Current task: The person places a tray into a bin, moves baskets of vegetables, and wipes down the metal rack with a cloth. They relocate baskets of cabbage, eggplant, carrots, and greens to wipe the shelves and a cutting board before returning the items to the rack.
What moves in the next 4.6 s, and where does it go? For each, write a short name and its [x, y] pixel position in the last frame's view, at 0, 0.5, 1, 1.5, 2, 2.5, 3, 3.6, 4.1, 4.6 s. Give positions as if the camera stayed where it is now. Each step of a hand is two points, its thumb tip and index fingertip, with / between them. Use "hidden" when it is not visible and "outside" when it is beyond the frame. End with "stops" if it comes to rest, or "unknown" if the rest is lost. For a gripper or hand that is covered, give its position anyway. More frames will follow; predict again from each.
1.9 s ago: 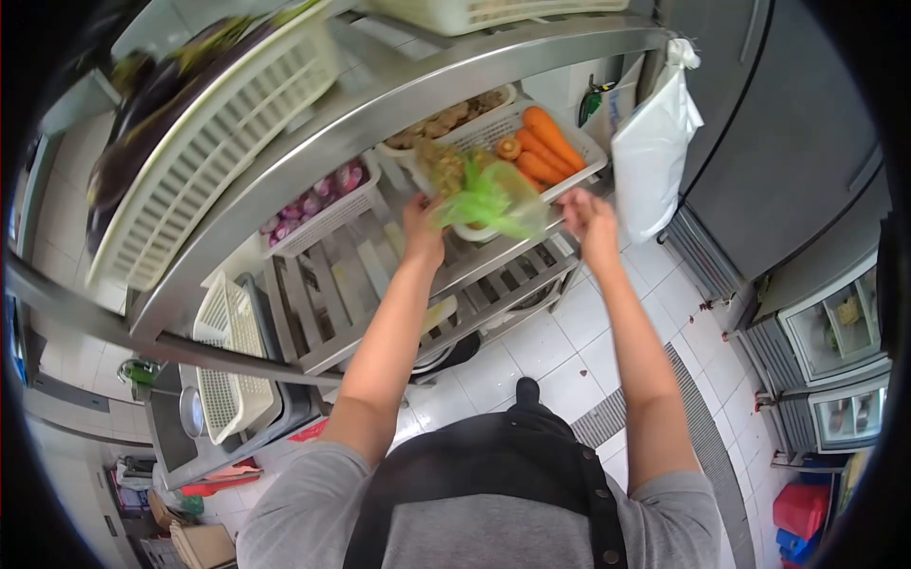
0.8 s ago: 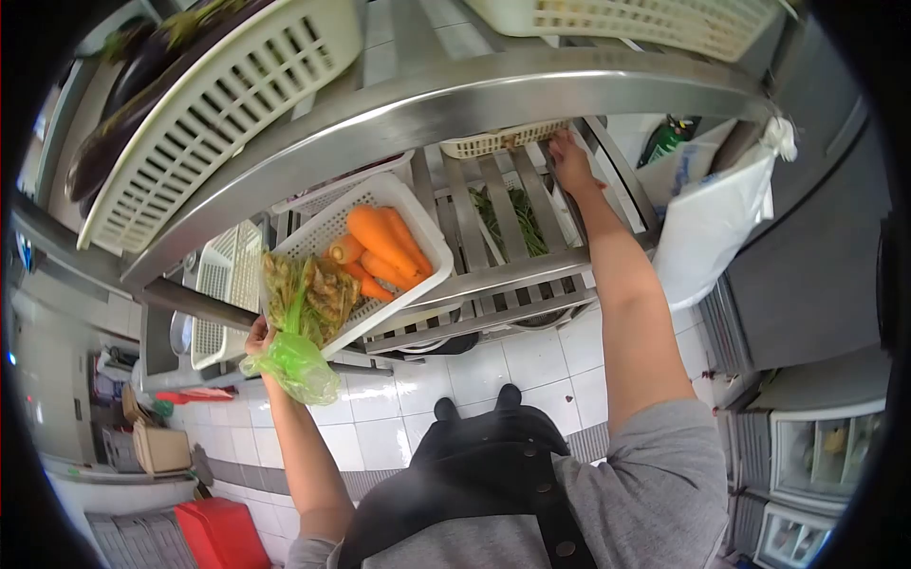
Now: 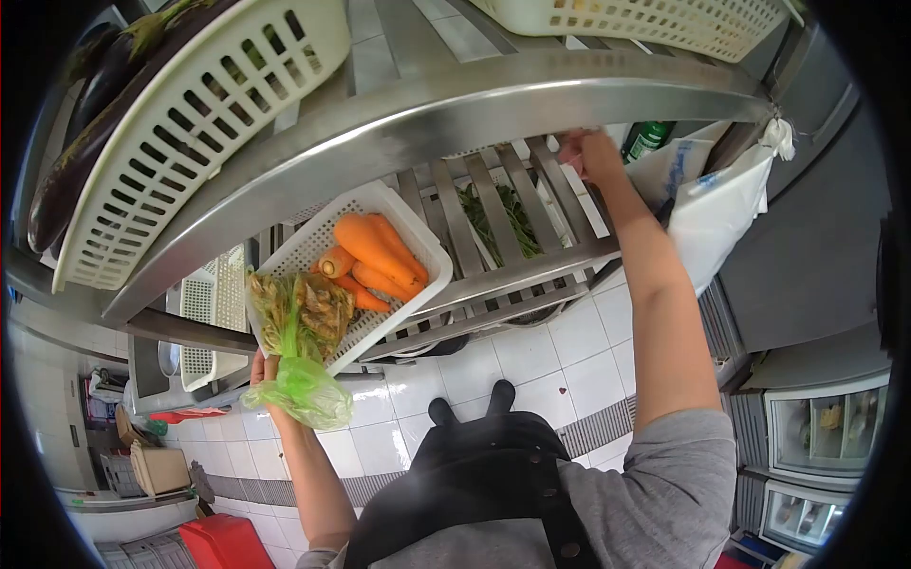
white basket of carrots and bagged roots: [350, 277] [349, 283] [346, 279] [340, 287] [353, 276] [353, 281] [358, 277] [503, 193] [538, 187] [538, 187]
pink cleaning cloth: [575, 148] [571, 157] [631, 178] [568, 232] [470, 310] [540, 254] [542, 249] [586, 347] [527, 300] [300, 359]
left hand: [268, 351]/[267, 340] [270, 348]/[268, 336] [267, 346]/[264, 332] [267, 342]/[265, 334] [271, 340]/[265, 326] [269, 336]/[268, 319] [269, 332]/[270, 317] [411, 234]/[409, 222] [321, 324]/[338, 317] [315, 412]/[320, 403]
right hand: [572, 153]/[567, 135] [573, 164]/[569, 148] [613, 178]/[616, 157] [595, 119]/[594, 112] [470, 345]/[455, 336] [503, 271]/[495, 243] [511, 283]/[509, 279] [600, 349]/[606, 319] [495, 301]/[522, 272] [310, 371]/[304, 361]

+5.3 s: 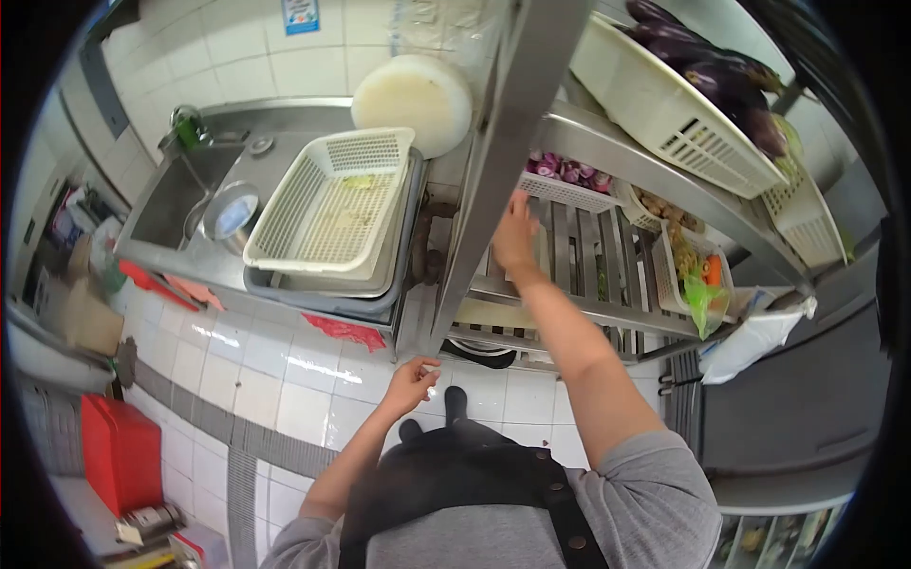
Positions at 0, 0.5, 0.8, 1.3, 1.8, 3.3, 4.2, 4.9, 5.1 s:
pink cleaning cloth: [521, 213] [503, 271] [569, 239] [562, 227] [608, 288] [605, 333] [631, 414] [652, 380] [661, 376]
white basket of leafy greens: [604, 273] [604, 273] [604, 273] [604, 273] [604, 273] [604, 273] [566, 388] [543, 402] [552, 389]
left hand: [437, 375]/[438, 367] [353, 425]/[353, 420] [387, 530]/[390, 530] [310, 438]/[314, 434] [314, 278]/[313, 278] [477, 464]/[463, 455] [527, 414]/[518, 398] [479, 454]/[480, 433] [491, 447]/[489, 424]
right hand: [500, 217]/[502, 204] [503, 276]/[500, 268] [585, 177]/[563, 183] [563, 165]/[545, 170] [630, 280]/[628, 266] [617, 310]/[612, 315] [627, 403]/[623, 395] [657, 364]/[622, 343] [653, 369]/[640, 335]

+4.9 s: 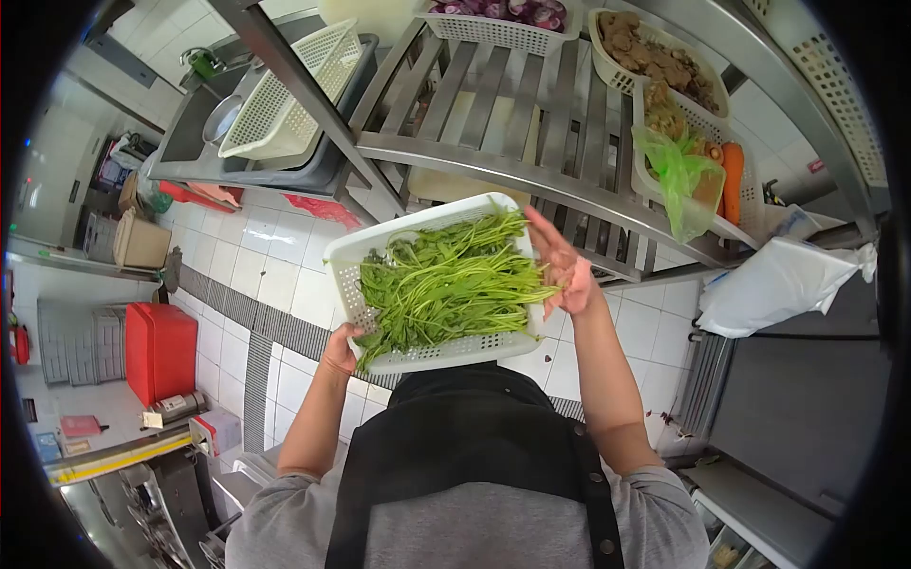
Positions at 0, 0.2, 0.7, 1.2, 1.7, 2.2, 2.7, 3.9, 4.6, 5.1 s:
pink cleaning cloth: [568, 284] [570, 279] [611, 324] [616, 269] [634, 259] [541, 211] [634, 178] [539, 195] [593, 172] [618, 183]
white basket of leafy greens: [437, 284] [430, 266] [480, 132] [487, 111] [456, 119] stops
left hand: [356, 329]/[374, 309] [349, 319]/[366, 296] [385, 169]/[399, 167] [367, 177]/[405, 183] [443, 353]/[446, 358] [541, 390]/[542, 393] [562, 373]/[559, 374] [586, 350]/[583, 350] [585, 356]/[582, 356] [585, 359]/[581, 358]
right hand: [570, 257]/[530, 219] [551, 260]/[535, 203] [654, 302]/[636, 291] [628, 263]/[623, 266] [635, 247]/[637, 252] [544, 220]/[544, 216] [622, 179]/[626, 174] [552, 206]/[539, 198] [596, 187]/[594, 182] [624, 155]/[624, 148]

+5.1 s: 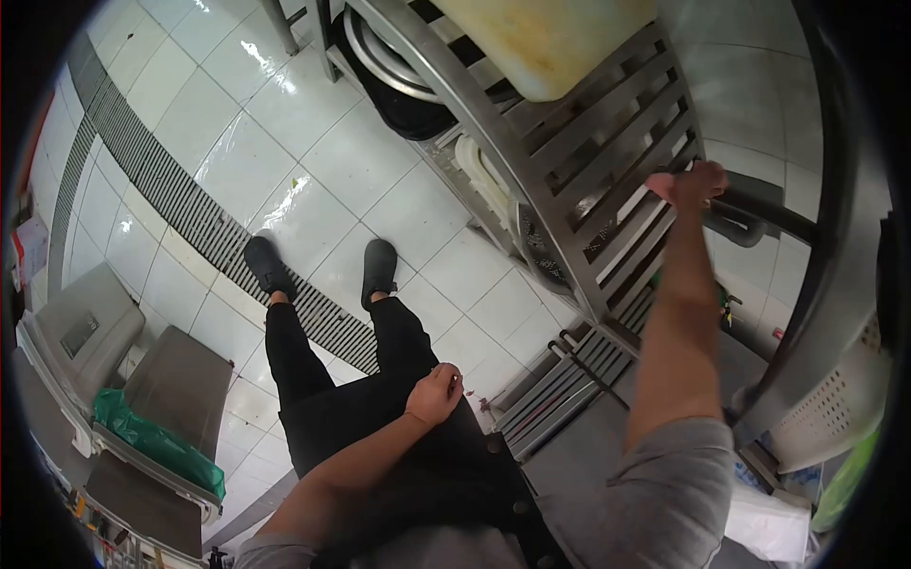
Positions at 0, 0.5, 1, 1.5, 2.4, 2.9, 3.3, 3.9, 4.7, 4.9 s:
pink cleaning cloth: [666, 185] [629, 261] [536, 199] outside [588, 310] [554, 120] [536, 4] [392, 4] outside outside
stained rectangular cutting board: [555, 31] [555, 31] [555, 31] [527, 8] [613, 182] [604, 117] stops
left hand: [459, 380]/[455, 375] [427, 385]/[424, 379] [191, 339]/[191, 336] [201, 405]/[200, 405] [189, 363]/[186, 355] [235, 390]/[228, 369] [341, 403]/[341, 367] [334, 375]/[335, 342] [323, 293]/[325, 276] [314, 296]/[315, 280]
right hand: [710, 171]/[711, 163] [661, 243]/[648, 235] [583, 187]/[570, 180] outside [616, 289]/[610, 274] [555, 124]/[552, 108] outside outside outside outside

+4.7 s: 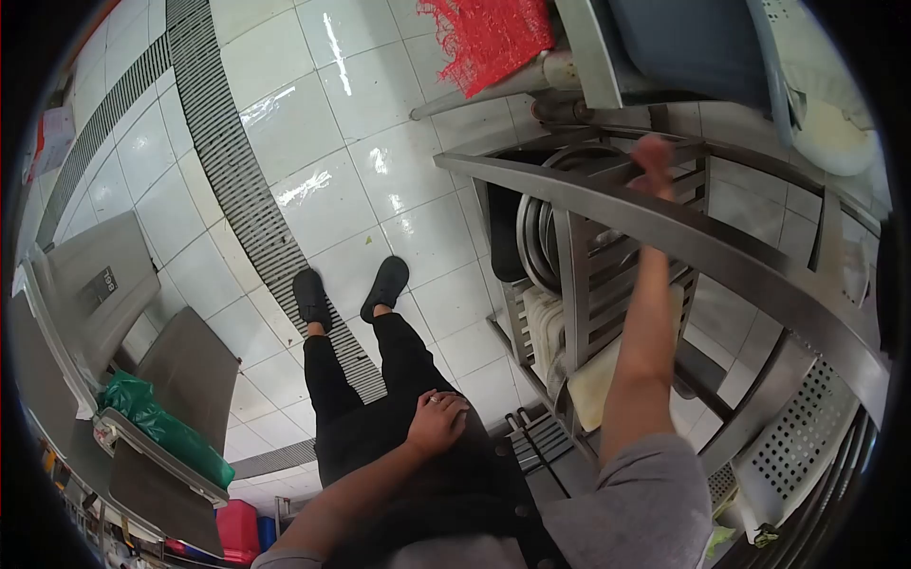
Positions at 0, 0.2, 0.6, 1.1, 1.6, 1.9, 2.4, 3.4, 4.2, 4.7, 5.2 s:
pink cleaning cloth: [652, 156] [608, 176] [665, 184] [621, 312] [691, 243] [626, 291] [655, 290] [670, 193] [614, 246] [595, 163] [520, 308]
left hand: [464, 416]/[466, 406] [458, 417]/[460, 408] [437, 432]/[440, 424] [439, 431]/[443, 423] [466, 427]/[469, 420] [463, 427]/[466, 420] [420, 448]/[425, 441] [224, 429]/[228, 427] [270, 398]/[271, 395] [255, 340]/[256, 332] [159, 348]/[164, 348]
right hand: [639, 169]/[642, 150] [589, 202]/[606, 176] [643, 180]/[660, 168] [648, 288]/[650, 279] [693, 232]/[692, 228] [626, 309]/[627, 296] [637, 301]/[640, 295] [646, 209]/[668, 180] [640, 233]/[641, 224] [601, 150]/[590, 143] [525, 301]/[525, 281]

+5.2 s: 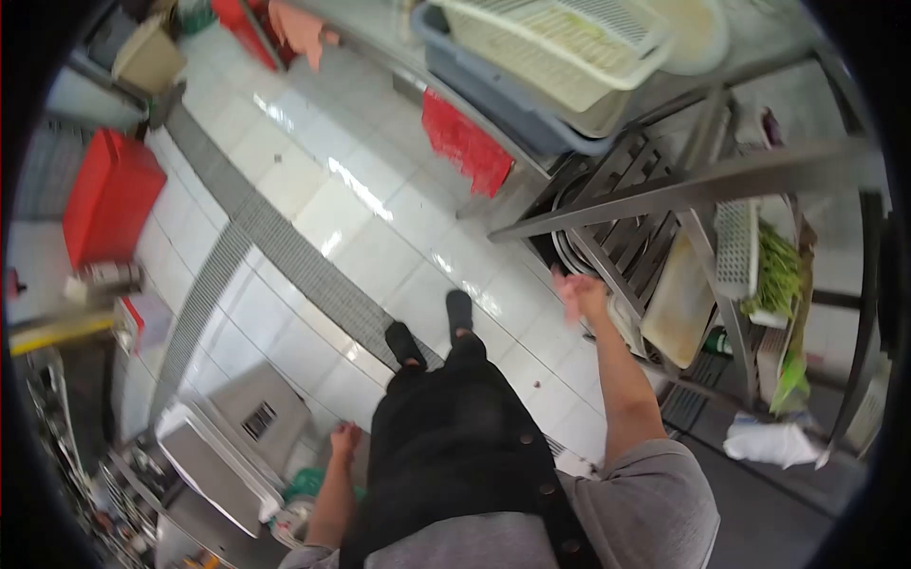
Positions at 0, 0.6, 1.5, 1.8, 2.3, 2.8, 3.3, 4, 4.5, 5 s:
pink cleaning cloth: [574, 292] [691, 225] [740, 371] [665, 401] [697, 407] [747, 321] [736, 346] [738, 402] [724, 396] [718, 389]
white basket of leafy greens: [757, 256] [757, 256] [770, 268] [769, 267] [762, 254] [784, 255] [762, 247] [770, 258] stops
left hand: [352, 422]/[355, 423] [320, 362]/[320, 361] [746, 324]/[734, 295] [762, 291]/[750, 289] [760, 253]/[753, 240] [790, 240]/[785, 233] [763, 235]/[747, 215] [776, 221]/[757, 223] [769, 255]/[773, 242] [724, 195]/[726, 190]
right hand: [574, 286]/[569, 276] [693, 235]/[726, 219] [753, 372]/[747, 375] [673, 399]/[670, 402] [705, 405]/[703, 403] [736, 319]/[761, 304] [729, 341]/[746, 332] [760, 398]/[766, 401] [757, 396]/[760, 400] [723, 386]/[721, 379]

